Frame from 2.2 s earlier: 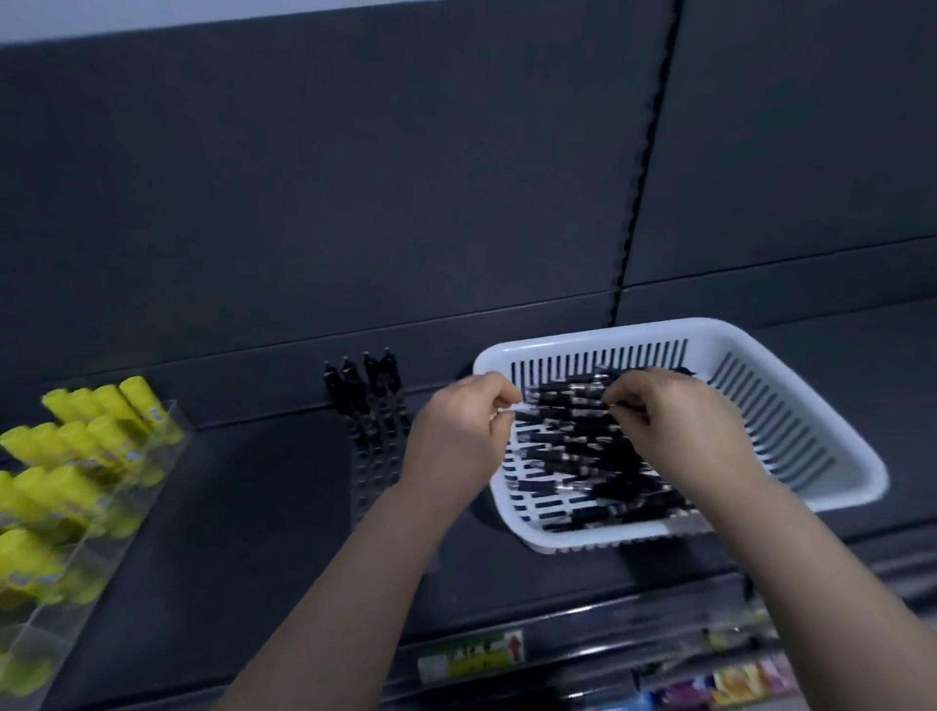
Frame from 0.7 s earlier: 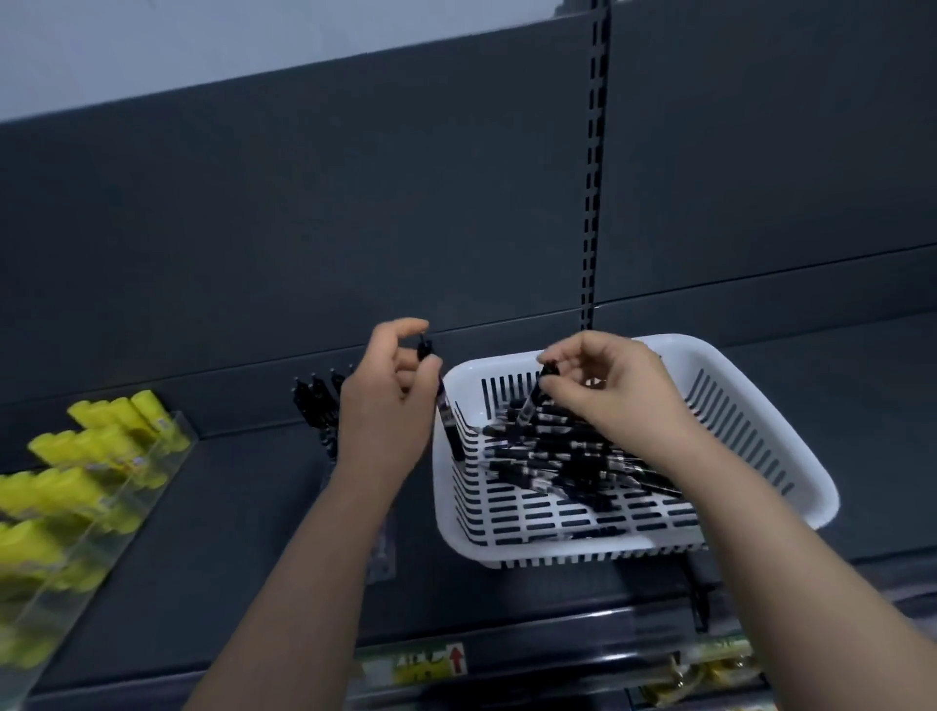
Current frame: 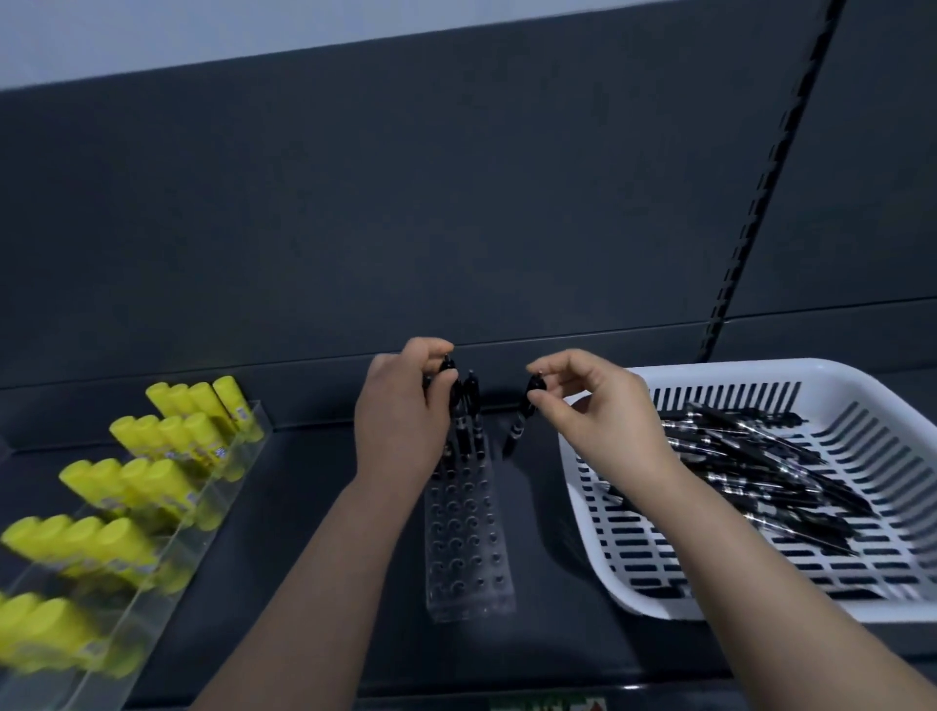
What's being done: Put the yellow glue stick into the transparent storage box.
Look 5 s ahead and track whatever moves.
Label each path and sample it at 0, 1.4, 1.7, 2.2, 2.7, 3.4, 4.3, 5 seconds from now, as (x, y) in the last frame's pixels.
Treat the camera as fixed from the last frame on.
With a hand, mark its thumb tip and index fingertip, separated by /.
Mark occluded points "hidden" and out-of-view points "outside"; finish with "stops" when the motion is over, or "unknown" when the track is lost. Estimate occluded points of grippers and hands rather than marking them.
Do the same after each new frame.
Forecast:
black gel pen: hidden hidden hidden (748, 557) (713, 434) (444, 414) (416, 441) (415, 444)
black gel pen: hidden hidden hidden hidden (696, 518) (555, 432) (450, 430) (444, 441)
left hand: (446, 369)/(447, 345) (479, 399)/(495, 379) (618, 440)/(634, 429) (743, 540)/(756, 528) (711, 399)/(715, 381) (435, 368)/(430, 355) (422, 439)/(401, 415) (385, 431)/(378, 414)
right hand: (532, 391)/(527, 372) (576, 418)/(567, 402) (764, 458)/(748, 441) (848, 499)/(832, 489) (733, 531)/(719, 514) (566, 397)/(556, 373) (444, 400)/(446, 380) (436, 434)/(445, 407)

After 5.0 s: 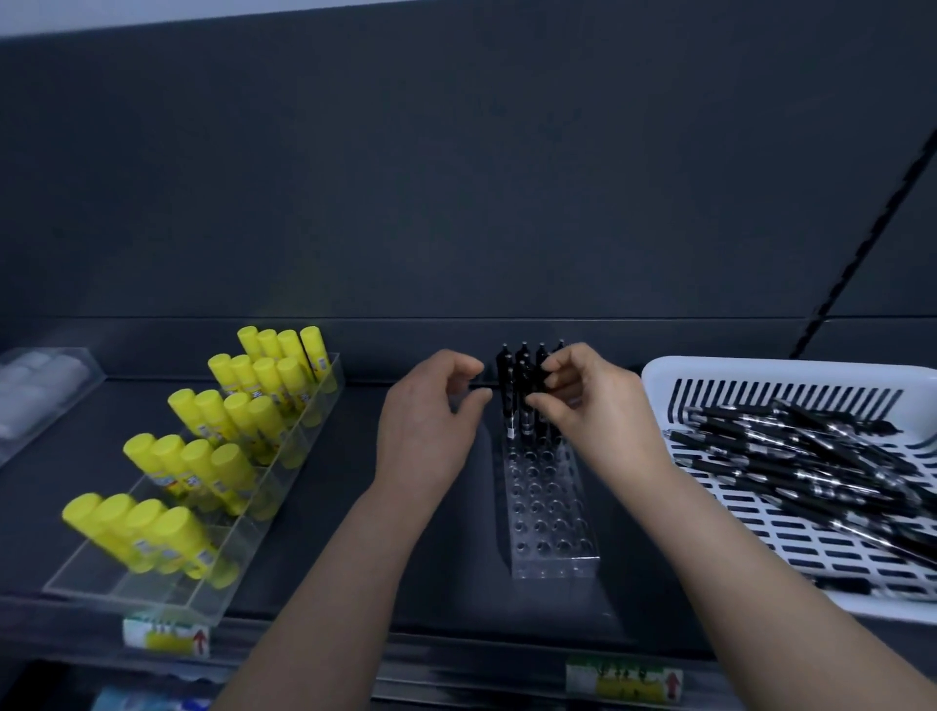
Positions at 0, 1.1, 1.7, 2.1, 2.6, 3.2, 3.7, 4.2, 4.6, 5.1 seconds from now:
black gel pen: hidden hidden (873, 427) (781, 376) (563, 379) (542, 399) (548, 408) (534, 414) hidden hidden
black gel pen: hidden hidden (861, 532) (930, 430) (636, 398) (588, 385) (564, 408) (565, 411) hidden hidden
left hand: (485, 389)/(482, 372) (924, 530)/(934, 525) (880, 430)/(888, 399) (768, 308)/(770, 276) (560, 340)/(563, 317) (551, 379)/(542, 361) (552, 377)/(551, 350) (508, 368)/(523, 345) (669, 409)/(688, 394) (858, 483)/(859, 464)
right hand: (530, 398)/(544, 372) outside outside outside (657, 368)/(650, 350) (588, 360)/(594, 343) (556, 389)/(568, 375) (605, 388)/(596, 378) (778, 436)/(760, 425) outside

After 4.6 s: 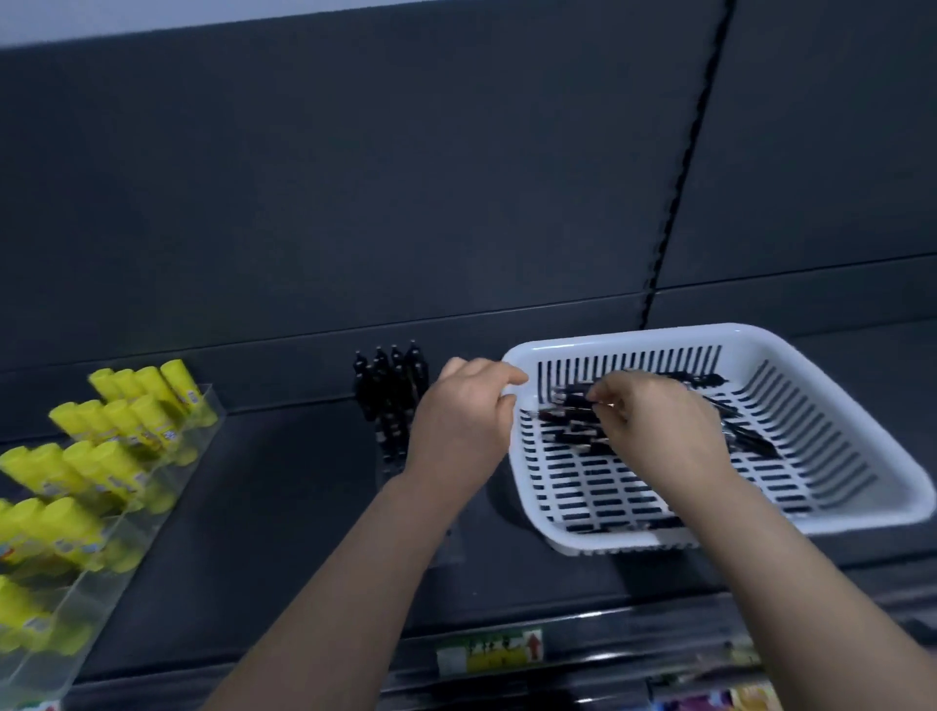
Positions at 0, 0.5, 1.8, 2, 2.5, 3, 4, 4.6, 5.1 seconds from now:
black gel pen: hidden hidden (463, 364) (379, 401) (362, 411) (368, 422) (365, 427) hidden hidden
black gel pen: hidden hidden (558, 378) (492, 400) (430, 398) (390, 407) (383, 425) hidden hidden
left hand: (501, 392)/(518, 376) (679, 432)/(682, 415) (459, 319)/(458, 296) (365, 358)/(355, 330) (350, 377)/(343, 358) (358, 405)/(353, 365) (329, 402)/(337, 380) (569, 413)/(581, 400) (667, 473)/(666, 463)
right hand: (603, 402)/(590, 394) (776, 424)/(756, 411) (588, 345)/(599, 344) (506, 383)/(511, 371) (444, 375)/(441, 356) (393, 380)/(385, 359) (378, 412)/(373, 376) (698, 426)/(683, 413) (749, 434)/(730, 430)

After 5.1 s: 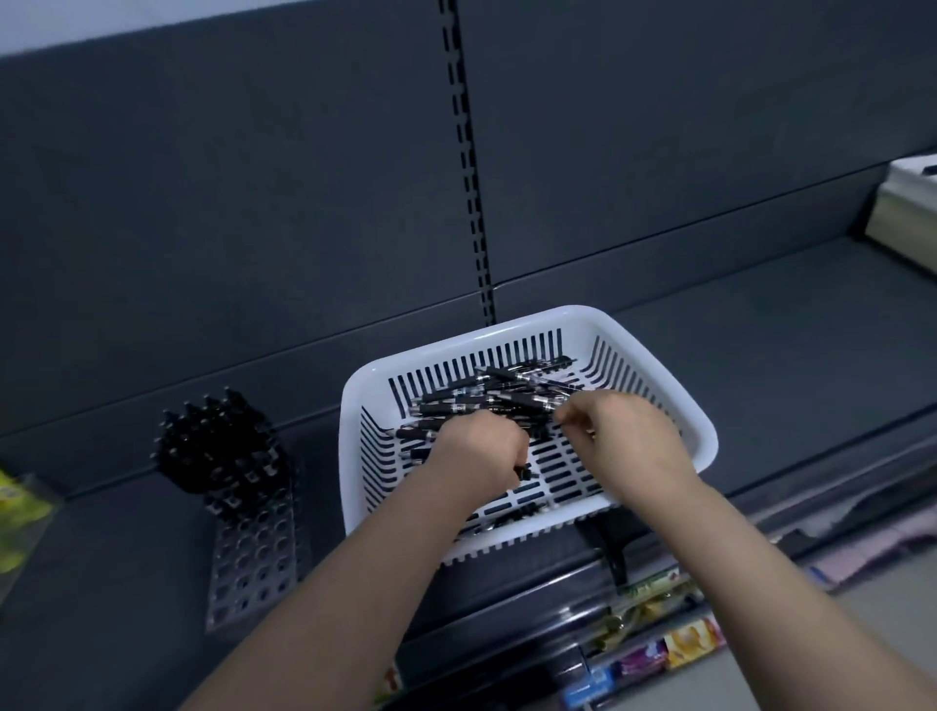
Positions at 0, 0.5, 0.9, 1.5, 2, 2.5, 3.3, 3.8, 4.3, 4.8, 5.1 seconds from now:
black gel pen: (521, 471) (406, 402) (320, 398) (191, 462) (213, 475) (180, 488) hidden hidden hidden hidden hidden
black gel pen: hidden (468, 453) (430, 405) (263, 447) (244, 447) (231, 469) hidden hidden hidden hidden hidden
black gel pen: hidden hidden hidden hidden hidden hidden hidden hidden (445, 369) (190, 426) (141, 486)
black gel pen: hidden hidden hidden hidden hidden hidden hidden hidden (546, 407) (334, 410) (247, 458)
left hand: (513, 466)/(515, 455) (399, 362)/(400, 328) (297, 347)/(293, 326) (180, 419)/(174, 397) (214, 446)/(210, 427) (146, 450)/(144, 425) (405, 418)/(414, 397) (505, 420)/(517, 413) (445, 342)/(446, 337) (167, 370)/(157, 351) (119, 442)/(102, 433)
right hand: (568, 416)/(555, 414) (503, 453)/(502, 441) (456, 400)/(452, 392) (274, 416)/(255, 398) (257, 418)/(236, 397) (241, 449)/(219, 425) (533, 408)/(520, 400) (585, 412)/(569, 407) (586, 407)/(577, 406) (351, 389)/(361, 367) (253, 420)/(236, 411)

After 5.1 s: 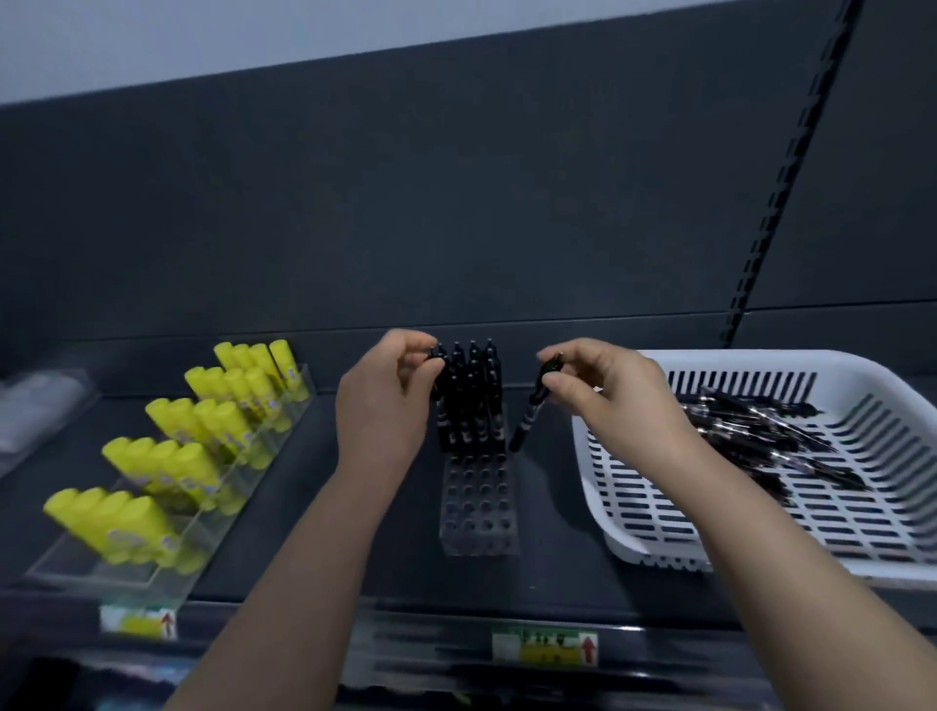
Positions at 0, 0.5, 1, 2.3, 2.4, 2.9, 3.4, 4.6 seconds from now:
black gel pen: (441, 399) (449, 427) (439, 428) hidden hidden hidden hidden hidden
black gel pen: (534, 403) (485, 405) (456, 427) hidden hidden hidden hidden hidden
black gel pen: hidden hidden hidden (703, 481) (700, 487) (684, 395) (631, 380) (475, 424)
black gel pen: hidden hidden hidden hidden hidden (711, 462) (693, 432) (509, 410)
left hand: (436, 358)/(434, 347) (449, 401)/(445, 388) (421, 405)/(415, 383) (675, 462)/(694, 466) (672, 462)/(685, 472) (688, 368)/(693, 347) (627, 339)/(634, 305) (477, 401)/(474, 381)
right hand: (547, 372)/(536, 360) (491, 377)/(495, 362) (451, 412)/(455, 395) (842, 479)/(821, 470) (830, 478)/(812, 470) (770, 479)/(760, 463) (715, 423)/(715, 412) (517, 386)/(509, 365)

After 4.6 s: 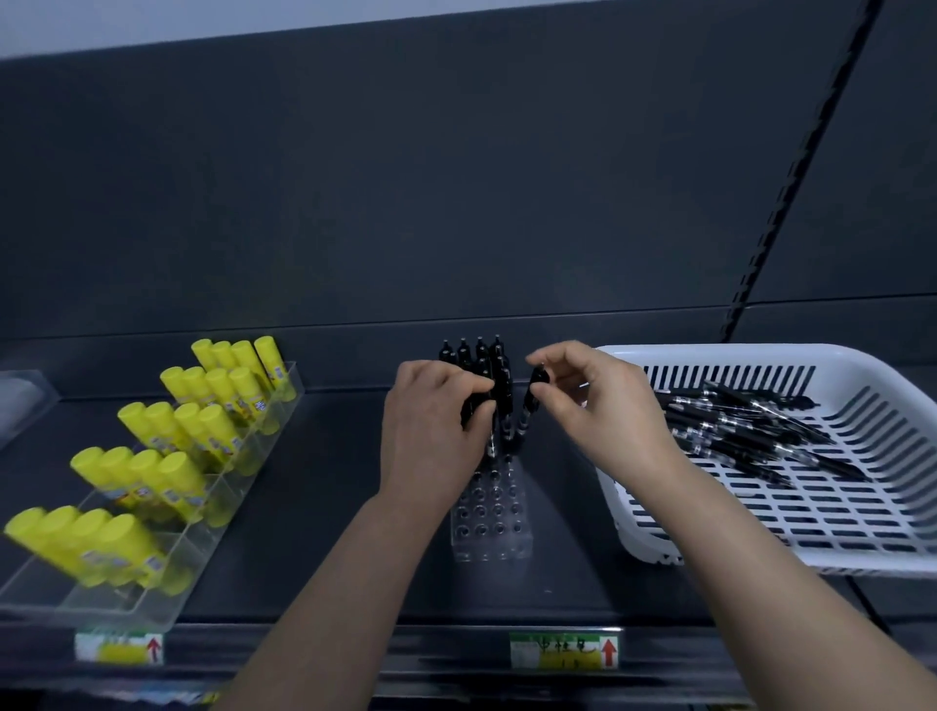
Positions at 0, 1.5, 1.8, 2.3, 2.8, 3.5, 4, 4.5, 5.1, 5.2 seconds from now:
black gel pen: hidden (717, 526) (717, 526) (693, 508) (718, 440) (556, 367) (445, 428) (454, 451) stops
black gel pen: hidden outside outside outside (931, 489) (771, 430) (528, 446) (493, 448) (468, 449) (470, 449)
left hand: (491, 402)/(486, 380) (734, 514)/(741, 511) (758, 526)/(722, 477) (714, 480)/(694, 470) (714, 407)/(724, 400) (539, 313)/(545, 273) (444, 389)/(440, 362) (460, 428)/(459, 395) (410, 418)/(432, 400) (418, 414)/(441, 399)
right hand: (534, 386)/(526, 364) (858, 472)/(837, 466) (836, 454)/(820, 450) (822, 466)/(799, 456) (799, 491)/(780, 474) (656, 363)/(649, 338) (535, 408)/(536, 392) (507, 410)/(505, 390) (467, 429)/(474, 400) (478, 427)/(486, 395)

